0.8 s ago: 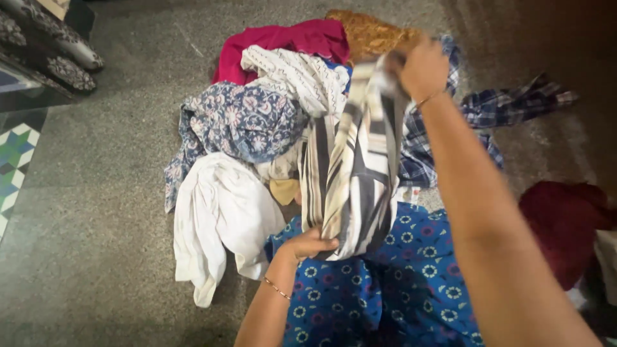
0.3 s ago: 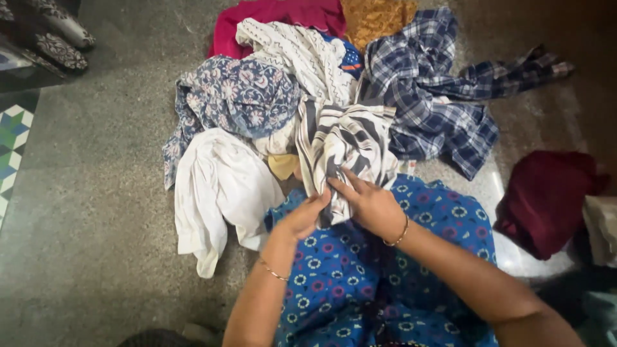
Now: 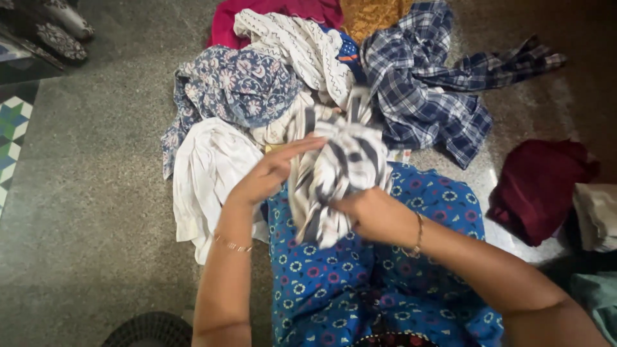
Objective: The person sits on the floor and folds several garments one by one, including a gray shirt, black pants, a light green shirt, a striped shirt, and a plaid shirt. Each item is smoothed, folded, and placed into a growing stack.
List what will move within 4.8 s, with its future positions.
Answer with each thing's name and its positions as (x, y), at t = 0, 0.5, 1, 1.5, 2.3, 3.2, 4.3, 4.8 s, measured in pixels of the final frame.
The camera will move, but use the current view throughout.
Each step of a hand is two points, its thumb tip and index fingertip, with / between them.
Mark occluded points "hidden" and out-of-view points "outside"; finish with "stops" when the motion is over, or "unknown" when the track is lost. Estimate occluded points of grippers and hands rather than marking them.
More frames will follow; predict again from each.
black and white striped shirt: (337, 175) (336, 235) (325, 210) (368, 188) outside outside stops
navy plaid shirt: (424, 87) (424, 87) (424, 87) (424, 87) (424, 87) (454, 82) (379, 106) (386, 120)
left hand: (293, 172)/(322, 158) (325, 239)/(342, 253) (273, 206)/(273, 197) (349, 196)/(340, 160) (616, 295)/outside (440, 134)/(446, 106) (317, 105)/(318, 99) (377, 85)/(374, 74)
right hand: (357, 222)/(325, 203) (366, 229)/(341, 210) (357, 210)/(373, 189) (386, 186)/(388, 168) outside (504, 140)/(519, 118) (410, 93)/(413, 84) (399, 122)/(405, 122)

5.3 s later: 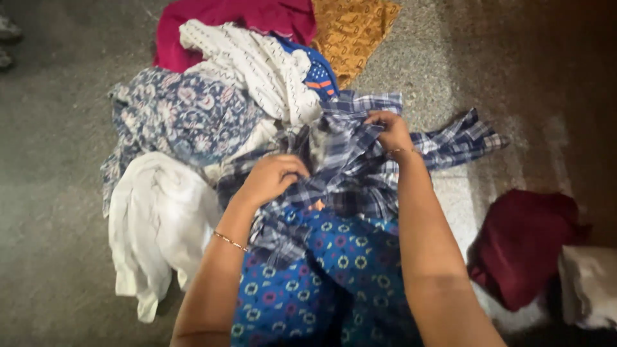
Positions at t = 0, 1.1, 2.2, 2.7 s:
navy plaid shirt: (337, 162) (316, 205) outside (303, 152)
left hand: (294, 183)/(302, 178) (309, 229)/(332, 211) outside (317, 147)/(339, 142)
right hand: (371, 132)/(369, 119) (328, 227)/(325, 183) (415, 44)/(418, 24) (367, 304)/(337, 288)

